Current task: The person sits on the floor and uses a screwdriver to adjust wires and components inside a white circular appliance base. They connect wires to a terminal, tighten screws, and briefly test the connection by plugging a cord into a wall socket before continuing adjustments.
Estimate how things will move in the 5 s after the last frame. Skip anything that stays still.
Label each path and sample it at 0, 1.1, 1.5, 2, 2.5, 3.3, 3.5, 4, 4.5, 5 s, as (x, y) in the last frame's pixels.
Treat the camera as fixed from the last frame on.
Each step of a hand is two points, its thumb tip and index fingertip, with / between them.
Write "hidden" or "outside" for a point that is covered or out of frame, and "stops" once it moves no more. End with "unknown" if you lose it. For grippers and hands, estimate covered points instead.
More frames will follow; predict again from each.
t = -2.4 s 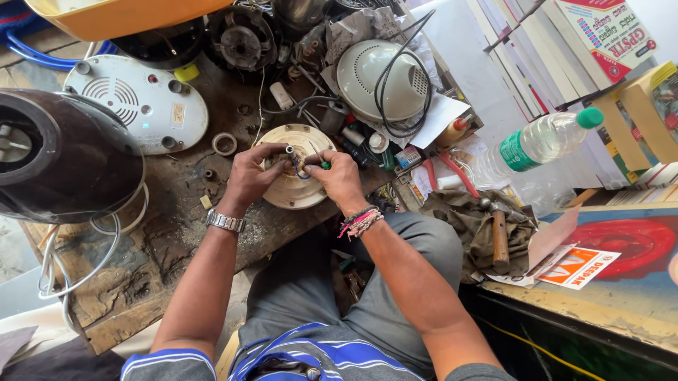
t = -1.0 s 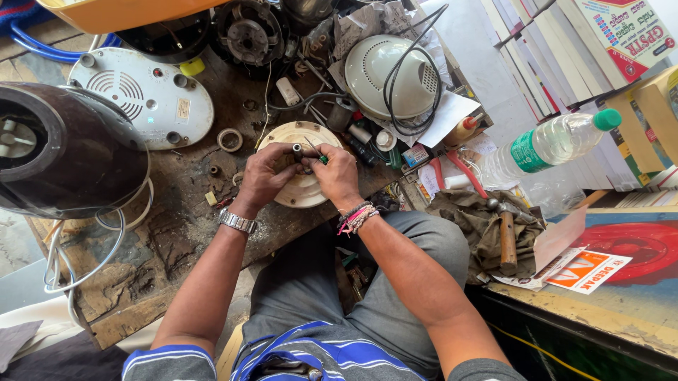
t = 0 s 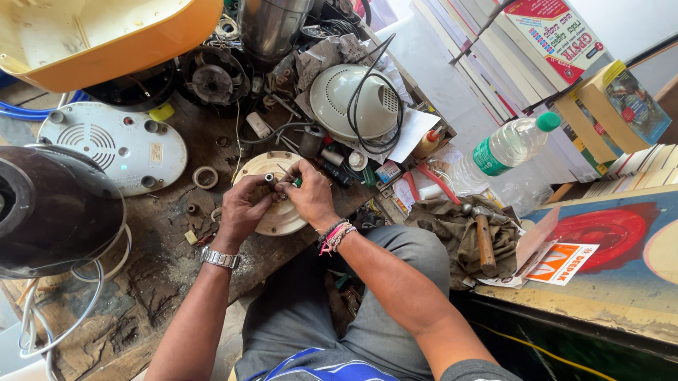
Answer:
right hand: (275, 181)/(285, 173) (282, 188)/(289, 185) (283, 185)/(284, 178) (283, 185)/(284, 180) (279, 197)/(293, 181) (283, 191)/(290, 183) (280, 191)/(287, 181) (281, 188)/(290, 183) (284, 183)/(287, 177) (286, 179)/(288, 170)

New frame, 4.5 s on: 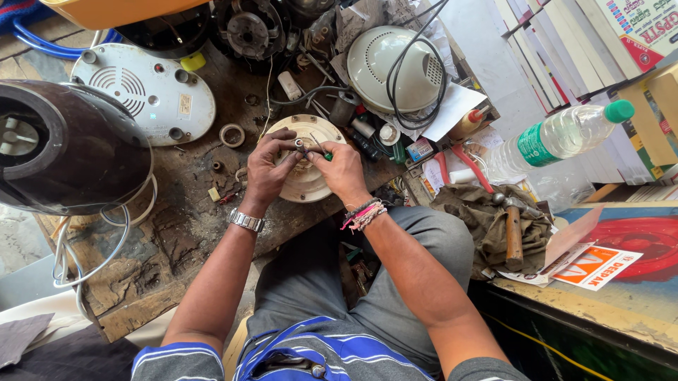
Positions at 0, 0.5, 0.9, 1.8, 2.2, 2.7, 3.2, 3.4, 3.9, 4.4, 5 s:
green-handled screwdriver: (326, 155) (329, 147) (319, 150) (326, 145) (320, 148) hidden hidden hidden (368, 130) (364, 132) (345, 149)
small metal clamp bracket: (242, 175) (242, 175) (242, 175) (242, 175) (242, 175) (242, 175) (242, 175) (242, 175) (242, 175) (249, 177) (269, 138)
left hand: (305, 153)/(301, 145) (308, 157)/(305, 147) (308, 157)/(305, 146) (314, 166)/(301, 151) (315, 162)/(309, 146) (314, 160)/(310, 143) (313, 159)/(312, 143) (313, 158)/(310, 143) (242, 140)/(226, 120) (263, 193)/(241, 171) (279, 135)/(273, 127)
right hand: (309, 154)/(311, 148) (311, 149)/(314, 141) (301, 149)/(303, 141) (301, 156)/(305, 141) (305, 144)/(310, 140) (307, 139)/(311, 134) (308, 141)/(310, 136) (308, 141)/(308, 135) (341, 119)/(349, 110) (342, 121)/(348, 120) (318, 149)/(318, 141)

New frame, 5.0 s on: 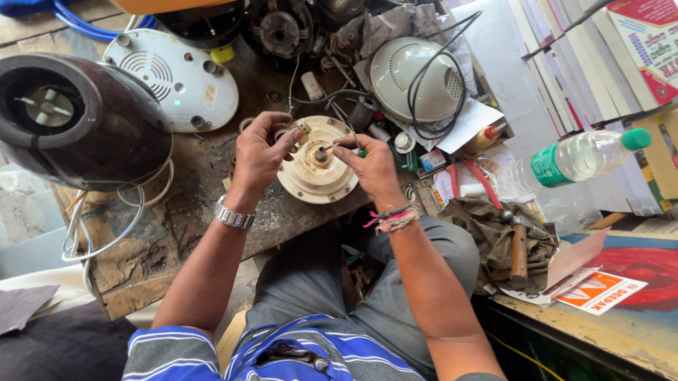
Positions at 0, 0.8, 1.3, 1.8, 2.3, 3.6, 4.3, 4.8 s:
green-handled screwdriver: (360, 152) (345, 151) (358, 150) (359, 147) (362, 148) (349, 154) (345, 153) (347, 147)
small metal clamp bracket: (293, 133) (325, 133) (329, 144) (327, 144) (333, 142) (324, 152) (321, 159) (320, 159)
left hand: (298, 133)/(292, 125) (316, 135)/(312, 122) (322, 157)/(320, 135) (314, 154)/(313, 131) (325, 144)/(324, 121) (315, 168)/(314, 152) (316, 181)/(298, 142) (330, 168)/(315, 135)
right hand: (333, 151)/(334, 143) (318, 147)/(319, 141) (333, 158)/(332, 134) (333, 156)/(338, 126) (335, 152)/(339, 135) (335, 157)/(333, 145) (322, 153)/(325, 145) (324, 151)/(334, 130)

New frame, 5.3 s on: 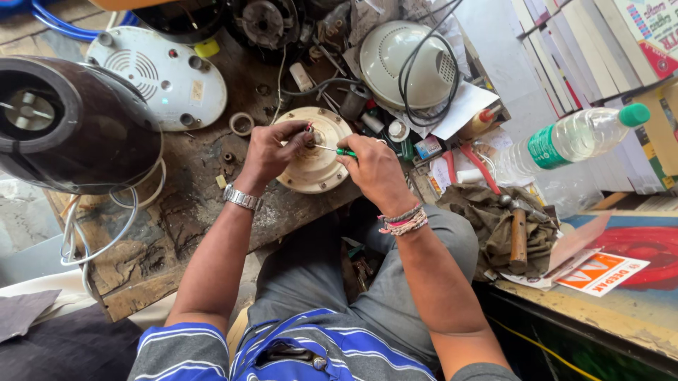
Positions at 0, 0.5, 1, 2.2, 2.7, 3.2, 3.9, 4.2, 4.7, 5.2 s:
green-handled screwdriver: (343, 151) (333, 153) (333, 158) (324, 136) (332, 127) (342, 137) (332, 136) (336, 134) (340, 133) (337, 128)
right hand: (337, 158)/(342, 145) (329, 156)/(332, 145) (325, 159)/(334, 151) (312, 140)/(316, 127) (319, 131)/(327, 130) (328, 140)/(332, 133) (317, 141)/(322, 133) (323, 136)/(328, 128) (325, 135)/(330, 126) (321, 130)/(327, 132)

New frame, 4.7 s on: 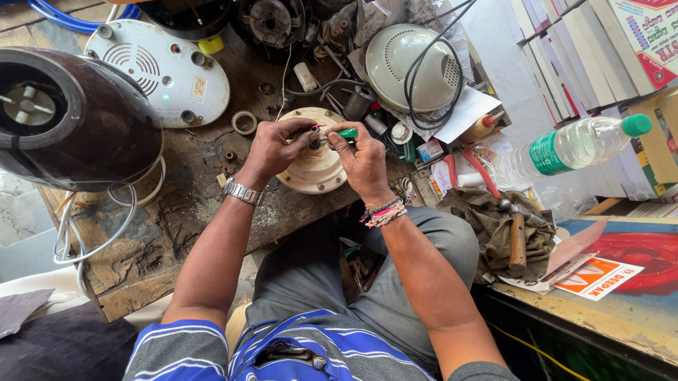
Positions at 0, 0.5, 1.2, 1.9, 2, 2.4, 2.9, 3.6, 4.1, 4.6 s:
cream round fan motor: (315, 150) (315, 151) (314, 150) (313, 153) (314, 153) (312, 153) (313, 150) (295, 172) stops
green-handled screwdriver: (344, 134) (340, 130) (342, 145) (327, 174) (332, 182) (371, 145) (343, 131) (350, 139) (364, 134) (342, 147)
left hand: (315, 136)/(316, 123) (316, 139)/(316, 126) (317, 138)/(316, 127) (315, 143)/(313, 131) (315, 145)/(314, 133) (276, 171)/(271, 170) (309, 191)/(288, 182) (269, 187)/(255, 175) (257, 188)/(246, 177) (247, 181)/(233, 167)
right hand: (330, 136)/(334, 127) (325, 131)/(331, 133) (332, 142)/(334, 141) (331, 182)/(334, 179) (334, 191)/(339, 182) (358, 143)/(361, 139) (333, 134)/(335, 112) (341, 145)/(341, 138) (355, 137)/(362, 129) (346, 141)/(340, 138)

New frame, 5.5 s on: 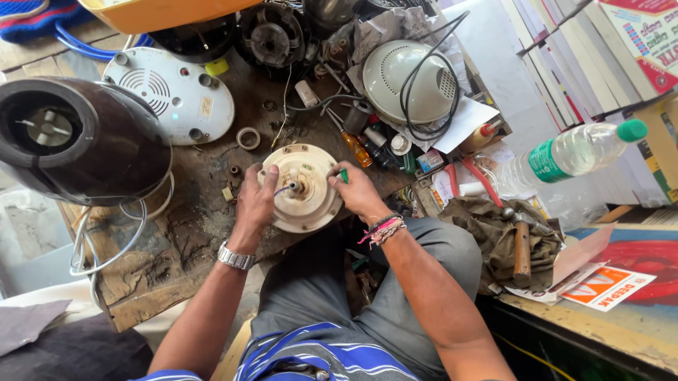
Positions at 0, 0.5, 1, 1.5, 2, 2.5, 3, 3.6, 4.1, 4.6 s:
cream round fan motor: (301, 188) (329, 146) (322, 149) (322, 152) (325, 154) (327, 153) stops
green-handled screwdriver: (343, 176) (345, 147) (340, 160) (342, 165) (348, 168) (353, 178) (350, 197) (347, 200) (346, 200) (336, 202)
small metal clamp bracket: hidden (304, 162) (306, 169) (303, 173) (306, 174) stops
left hand: (273, 169)/(259, 166) (317, 178)/(280, 142) (324, 189)/(299, 153) (319, 199)/(297, 187) (315, 189)/(307, 190) (316, 188)/(308, 192) (314, 193)/(307, 194) stops
right hand: (328, 175)/(330, 172) (346, 148)/(338, 131) (344, 158)/(328, 142) (343, 163)/(329, 148) (345, 166)/(334, 151) (343, 166)/(342, 156) (329, 201)/(327, 198) (327, 202)/(326, 198) (328, 200)/(328, 197) (328, 196)/(326, 185)

